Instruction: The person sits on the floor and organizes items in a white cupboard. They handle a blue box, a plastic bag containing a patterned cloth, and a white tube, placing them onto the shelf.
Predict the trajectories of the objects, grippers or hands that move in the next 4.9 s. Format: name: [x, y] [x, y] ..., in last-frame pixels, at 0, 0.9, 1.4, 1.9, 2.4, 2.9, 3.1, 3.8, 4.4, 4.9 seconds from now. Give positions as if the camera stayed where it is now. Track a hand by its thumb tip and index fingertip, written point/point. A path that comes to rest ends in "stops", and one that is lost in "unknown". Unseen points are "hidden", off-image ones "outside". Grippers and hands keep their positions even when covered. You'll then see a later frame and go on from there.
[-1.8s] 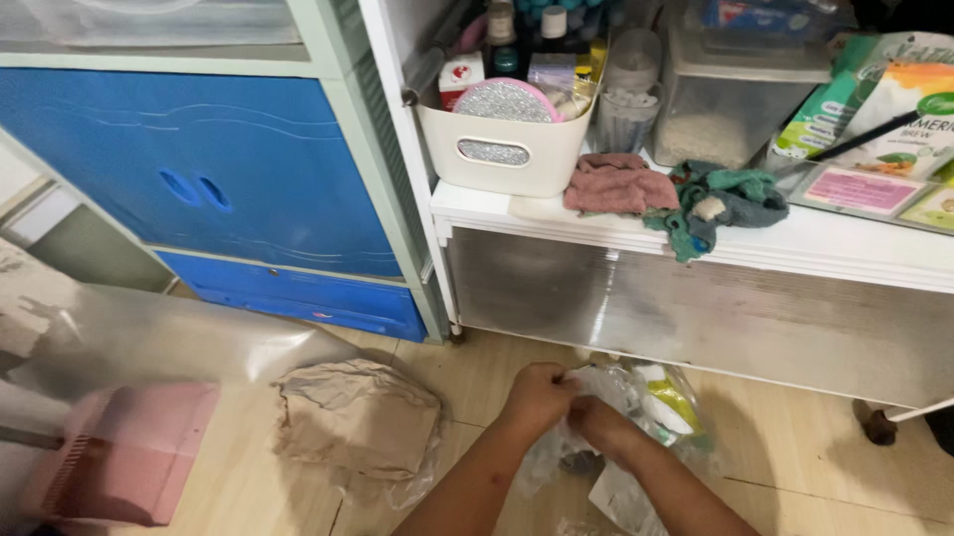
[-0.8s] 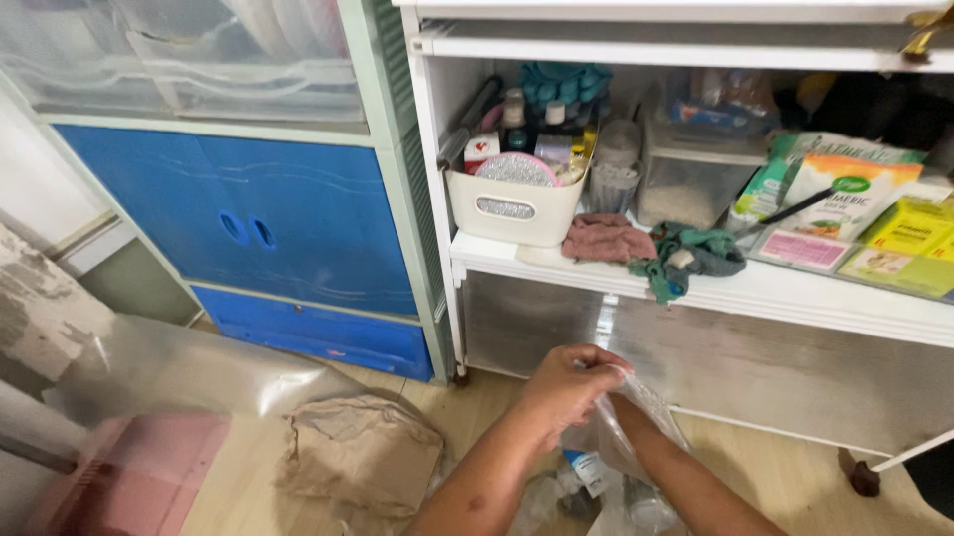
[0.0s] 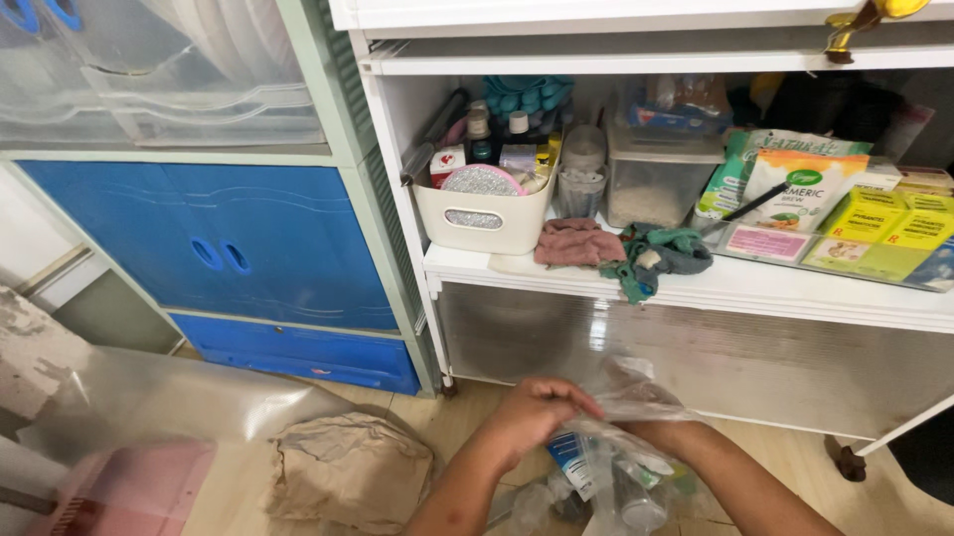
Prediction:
small thin clear plastic bag: [623, 417] [594, 375] [600, 389] [589, 377] [574, 375] [572, 378] [569, 374] [568, 366] [552, 370] [551, 367]
left hand: [579, 410]/[598, 407] [561, 386]/[574, 336] [593, 342]/[576, 336] [597, 362]/[611, 361] [578, 354]/[587, 350] [576, 360]/[576, 359] [577, 362]/[576, 361] [585, 363]/[588, 359] [543, 358]/[542, 357] [543, 352]/[541, 355]
right hand: [607, 415]/[598, 393] [610, 384]/[592, 365] [633, 381]/[598, 344] [635, 379]/[601, 337] [628, 379]/[587, 339] [623, 387]/[579, 343] [616, 379]/[572, 337] [592, 367]/[573, 324] stops

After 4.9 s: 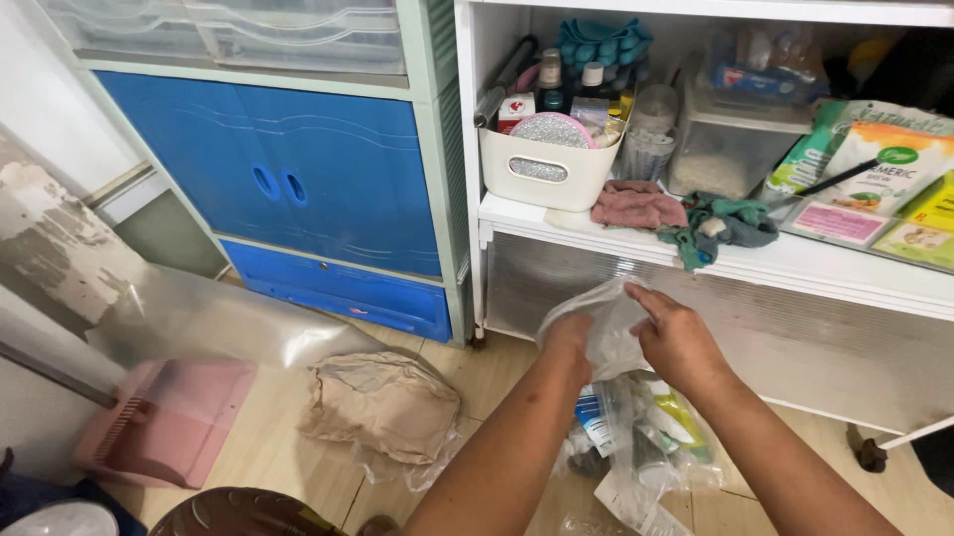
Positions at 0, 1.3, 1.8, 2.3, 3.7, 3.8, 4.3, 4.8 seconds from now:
small thin clear plastic bag: [599, 328] [690, 333] [726, 306] [779, 273] [711, 280] [799, 268] [734, 340] [707, 324]
left hand: [589, 313]/[585, 317] [700, 270]/[690, 261] [705, 387]/[665, 231] [696, 350]/[696, 331] [660, 324]/[657, 300] [668, 336]/[664, 307] [723, 371]/[680, 315] [689, 345]/[675, 338]
right hand: [644, 327]/[627, 286] [749, 283]/[743, 264] [735, 238]/[728, 233] [870, 140]/[856, 135] [735, 278]/[746, 190] [667, 364]/[631, 255] [741, 326]/[716, 305] [727, 340]/[720, 322]

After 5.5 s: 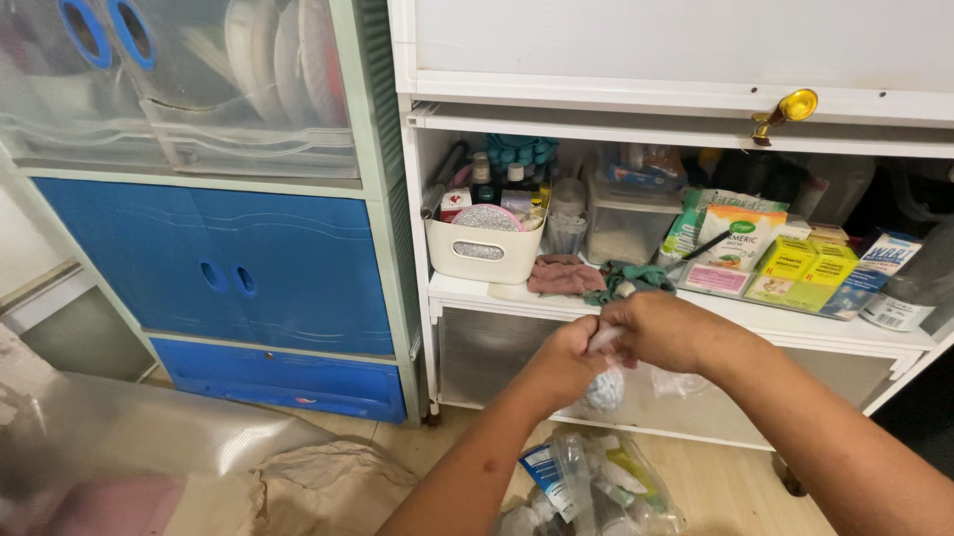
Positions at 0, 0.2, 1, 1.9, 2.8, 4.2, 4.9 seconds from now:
small thin clear plastic bag: [607, 357] [599, 358] [623, 347] [613, 336] [672, 351] [605, 367] [614, 367]
silver pill blister packs: [604, 390] [587, 395] hidden hidden [678, 369] [608, 382] [613, 385]
left hand: [616, 353]/[621, 337] [599, 347]/[614, 326] [595, 362]/[594, 363] [578, 352]/[583, 338] [645, 318]/[657, 312] [598, 349]/[606, 347] [590, 359]/[605, 349]
right hand: [617, 349]/[612, 344] [618, 348]/[614, 327] [663, 351]/[646, 347] [660, 337]/[639, 327] [660, 311]/[656, 290] [616, 344]/[586, 324] [597, 366]/[620, 345]

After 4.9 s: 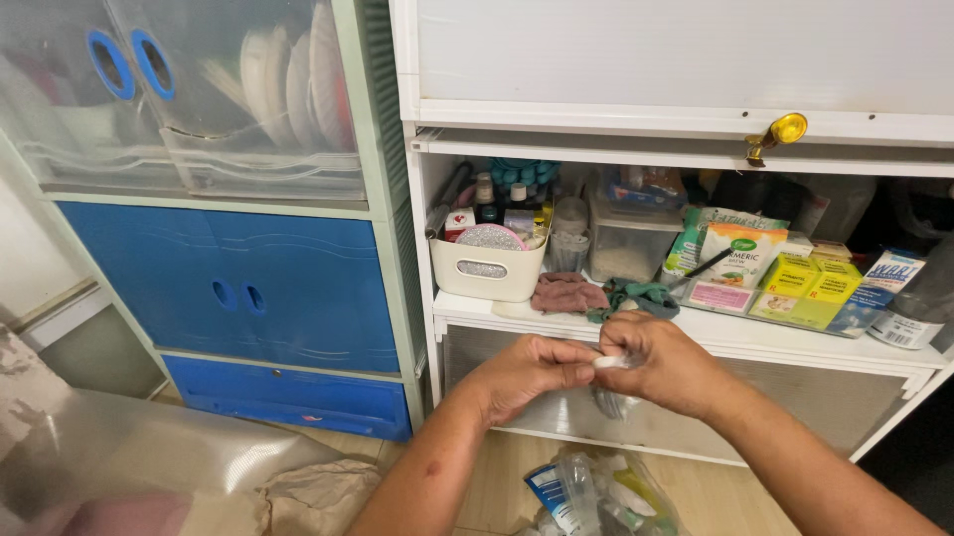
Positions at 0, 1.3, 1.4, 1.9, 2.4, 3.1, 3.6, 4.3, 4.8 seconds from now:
small thin clear plastic bag: [613, 383] [587, 279] [584, 255] [522, 191] [508, 187] [500, 198] [501, 200] hidden hidden
silver pill blister packs: [613, 400] [580, 289] [575, 264] [517, 194] hidden hidden hidden hidden hidden
left hand: [589, 375]/[605, 365] [556, 279]/[557, 260] [541, 273]/[523, 237] [528, 271]/[500, 222] [528, 273]/[499, 241] [526, 271]/[502, 243] [524, 271]/[499, 242] [529, 270]/[503, 235] [529, 275]/[505, 236]
right hand: [597, 382]/[619, 361] [595, 288]/[596, 277] [591, 262]/[594, 254] [524, 195]/[540, 185] [495, 197]/[520, 189] [505, 200]/[503, 190] [508, 211]/[505, 189] [517, 222]/[508, 208] [569, 311]/[547, 307]

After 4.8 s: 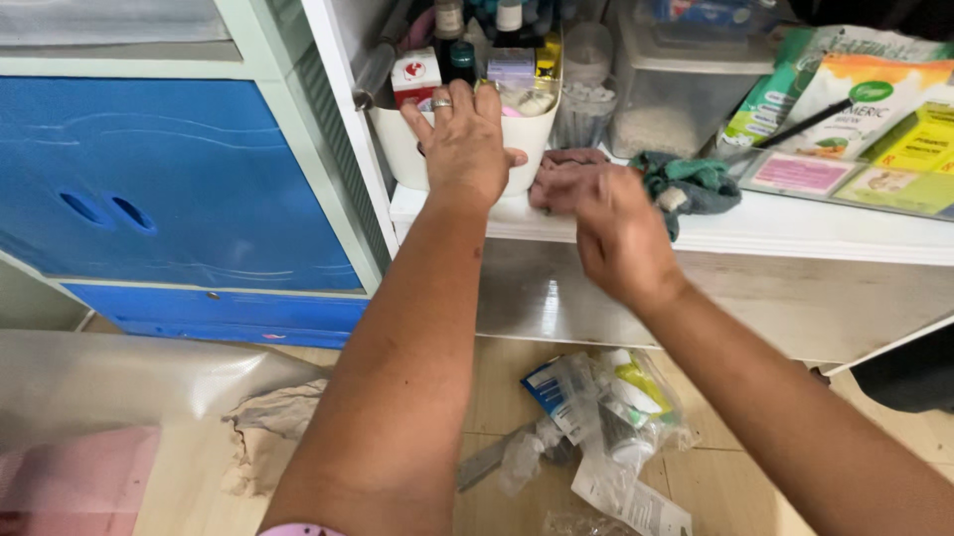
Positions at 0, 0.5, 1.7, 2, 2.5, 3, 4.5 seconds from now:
clear zip bag with patterned cloth: [623, 411] [625, 411] [622, 395] [612, 398] [614, 436] [589, 406] [596, 376]
small crumpled whitish plastic wrapper: [522, 454] [522, 454] [529, 415] [530, 414] [506, 429] hidden hidden
left hand: [524, 159]/[486, 95] [532, 160]/[495, 93] [511, 410]/[507, 400] [519, 421]/[507, 397] [589, 423]/[580, 438] [578, 392]/[582, 385] [485, 265]/[573, 255]
right hand: [591, 220]/[558, 217] [609, 404]/[602, 398] [625, 442]/[609, 412] [619, 442]/[616, 426] [638, 421]/[636, 413] [647, 388]/[654, 364] [689, 245]/[699, 209]

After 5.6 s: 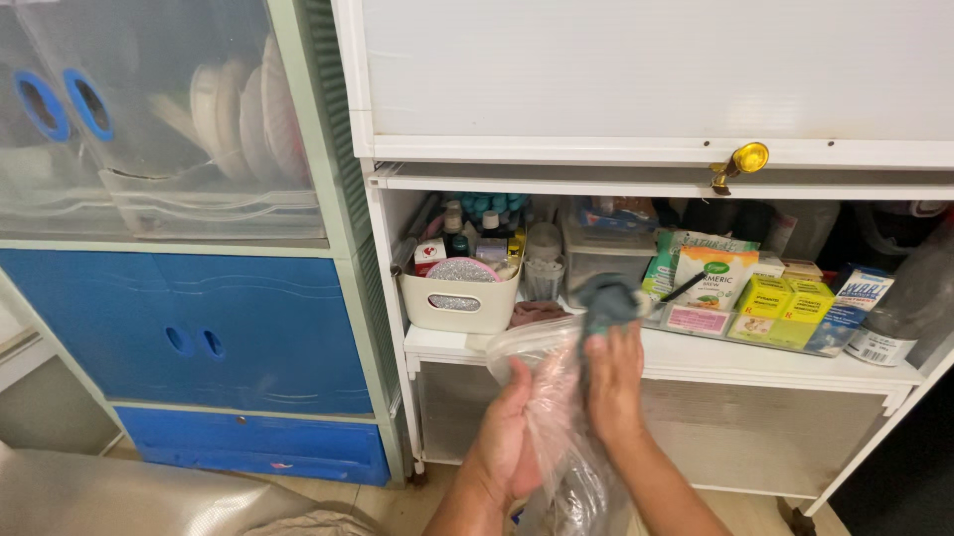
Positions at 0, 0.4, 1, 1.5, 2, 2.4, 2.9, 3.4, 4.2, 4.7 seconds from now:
clear zip bag with patterned cloth: [563, 439] [587, 395] [563, 435] [573, 400] [590, 375] [523, 334] [536, 328] [510, 307] [538, 345] [536, 352]
green and grey rag: [608, 305] [535, 358] [659, 357] [668, 351] [683, 342] [586, 348] [629, 320] [565, 352] [632, 383] [611, 381]
left hand: [513, 361]/[579, 363] [493, 347]/[547, 337] [497, 339]/[577, 339] [482, 362]/[539, 351] [517, 379]/[507, 388] [495, 356]/[529, 358] [500, 354]/[546, 349] [479, 347]/[522, 345] [465, 351]/[512, 334] [457, 368]/[492, 344]
right hand: [598, 331]/[609, 311] [523, 413]/[521, 362] [654, 341]/[647, 330] [660, 305]/[646, 317] [715, 273]/[685, 280] [541, 389]/[558, 369] [594, 325]/[602, 344] [529, 396]/[527, 392] [672, 330]/[643, 320] [638, 326]/[613, 323]

